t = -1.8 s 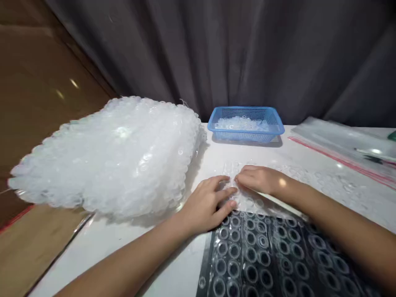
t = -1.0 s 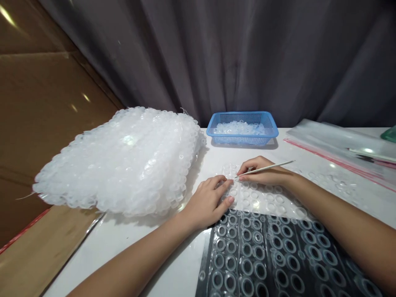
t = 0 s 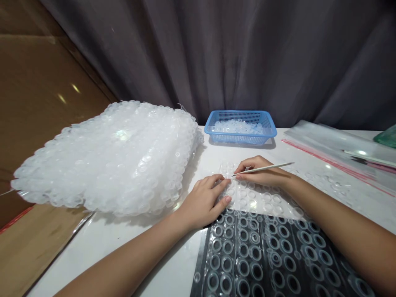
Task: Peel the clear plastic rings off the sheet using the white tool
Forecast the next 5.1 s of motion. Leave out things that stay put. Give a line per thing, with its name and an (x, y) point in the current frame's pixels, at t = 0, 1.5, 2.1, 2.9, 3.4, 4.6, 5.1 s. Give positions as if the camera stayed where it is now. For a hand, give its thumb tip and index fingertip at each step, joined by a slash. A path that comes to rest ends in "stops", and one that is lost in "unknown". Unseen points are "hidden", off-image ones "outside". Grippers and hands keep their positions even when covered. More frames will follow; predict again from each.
thin white pointed tool: (262, 168) (280, 165) (255, 171) (252, 174) (265, 168) (249, 173) (267, 165)
left hand: (230, 199)/(233, 182) (229, 199)/(232, 183) (230, 202)/(232, 182) (230, 202)/(232, 181) (230, 202)/(230, 183) (233, 200)/(229, 174) (232, 199)/(226, 174)
right hand: (237, 177)/(235, 177) (242, 165)/(242, 166) (229, 178)/(227, 179) (228, 178)/(226, 182) (237, 161)/(236, 164) (227, 173)/(225, 175) (239, 168)/(239, 169)

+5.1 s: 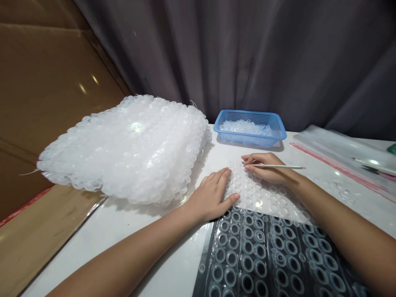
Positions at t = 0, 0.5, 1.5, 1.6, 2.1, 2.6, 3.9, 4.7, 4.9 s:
thin white pointed tool: (275, 166) (268, 166) (274, 164) (272, 162) (267, 161) (266, 163) (262, 163) stops
left hand: (239, 196)/(233, 171) (239, 188)/(236, 169) (243, 188)/(237, 174) (243, 184)/(237, 171) (244, 184)/(240, 164) stops
right hand: (247, 167)/(246, 168) (243, 170)/(240, 170) (252, 153)/(249, 155) (250, 157)/(250, 159) (243, 163)/(241, 164) (242, 164)/(240, 165) (238, 163)/(236, 165) stops

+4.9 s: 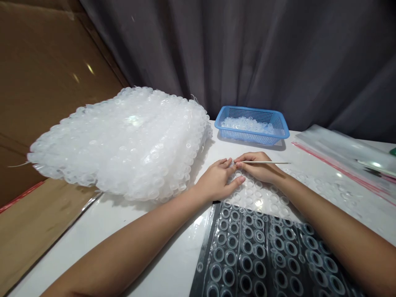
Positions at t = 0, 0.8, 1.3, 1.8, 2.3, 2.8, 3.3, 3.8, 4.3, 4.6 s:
thin white pointed tool: (262, 162) (287, 158) (284, 153) (294, 165) (296, 154) (314, 146) (313, 155) stops
thick white tool with dark tip: (378, 168) (378, 168) (378, 168) (378, 168) (369, 158) (377, 157) outside (359, 209) (249, 163) (214, 156)
clear plastic sheet of rings: (276, 229) (276, 229) (276, 229) (276, 229) (276, 229) (276, 229) (285, 211) (278, 223) (263, 224) (228, 216)
left hand: (244, 181)/(242, 164) (236, 171)/(237, 163) (234, 172)/(230, 172) (285, 173)/(278, 163) (288, 151)/(285, 154) (309, 146)/(304, 146) outside (245, 202)/(237, 179) (233, 236)/(237, 205) (199, 215)/(205, 191)
right hand: (238, 163)/(234, 164) (270, 154)/(269, 156) (287, 154)/(291, 149) outside/(392, 170) (375, 163)/(376, 163) (382, 168)/(384, 166) outside (338, 196)/(342, 197) (231, 167)/(239, 159) (202, 160)/(207, 154)

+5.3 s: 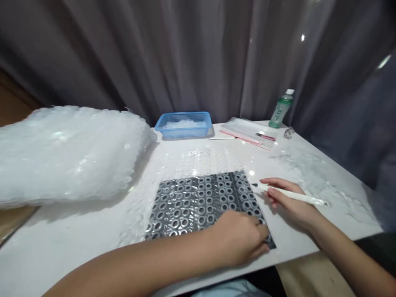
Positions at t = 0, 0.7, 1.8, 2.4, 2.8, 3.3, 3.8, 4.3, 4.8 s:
thick white tool with dark tip: (291, 195) (313, 224) (313, 221) (301, 215) (298, 209) (295, 203) (291, 204) (288, 191) (284, 192)
left hand: (267, 251)/(258, 238) (270, 238)/(268, 236) (266, 227)/(264, 226) (250, 194)/(248, 208) (265, 219)/(260, 216) (250, 180)/(244, 194) (257, 208)/(253, 209) (253, 177)/(242, 187) (254, 199)/(252, 200)
right hand: (266, 188)/(261, 182) (279, 211)/(282, 230) (279, 206)/(279, 222) (271, 203)/(276, 220) (270, 197)/(270, 212) (268, 192)/(267, 206) (266, 192)/(265, 205) (263, 182)/(263, 195) (260, 183)/(260, 195)

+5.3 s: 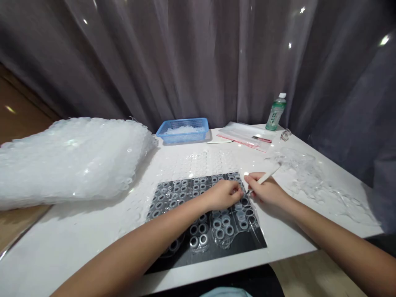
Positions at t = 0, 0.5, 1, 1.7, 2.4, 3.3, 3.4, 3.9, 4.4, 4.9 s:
thick white tool with dark tip: (264, 178) (272, 186) (262, 183) (266, 179) (267, 173) (264, 167) (261, 167) (260, 170) (258, 162) (255, 164)
clear plastic sheet of rings: (196, 189) (196, 183) (196, 183) (194, 179) (195, 176) (195, 178) (194, 179) (194, 182) (195, 179) (195, 182)
left hand: (242, 192)/(240, 196) (241, 198)/(242, 203) (239, 187)/(238, 193) (240, 188)/(239, 188) (231, 161)/(225, 171) (227, 158)/(221, 168) (232, 166)/(229, 170) (238, 178)/(235, 179) (233, 160)/(226, 164) (236, 173)/(234, 175)
right hand: (246, 175)/(251, 189) (248, 183)/(259, 194) (243, 187)/(254, 192) (243, 178)/(254, 187) (244, 170)/(251, 181) (243, 165)/(247, 176) (242, 164)/(247, 174) (240, 168)/(248, 178) (240, 159)/(244, 168) (238, 162)/(244, 171)

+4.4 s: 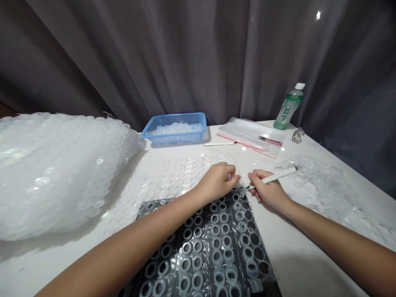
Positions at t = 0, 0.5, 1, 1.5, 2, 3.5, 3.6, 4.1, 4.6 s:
thick white tool with dark tip: (272, 178) (268, 181) (267, 168) (264, 172) (265, 166) (253, 160) stops
left hand: (240, 176)/(230, 182) (243, 190)/(240, 192) (241, 174)/(238, 177) (242, 186)/(239, 186) (237, 171)/(232, 174) (233, 169)/(232, 172) (229, 155)/(229, 160) (233, 164)/(233, 163) (226, 148)/(226, 153)
right hand: (248, 173)/(253, 184) (246, 177)/(254, 189) (246, 165)/(250, 176) (244, 170)/(250, 182) (245, 161)/(249, 172) (237, 159)/(242, 170) (238, 159)/(242, 169) (237, 153)/(239, 163) (236, 155)/(240, 165)

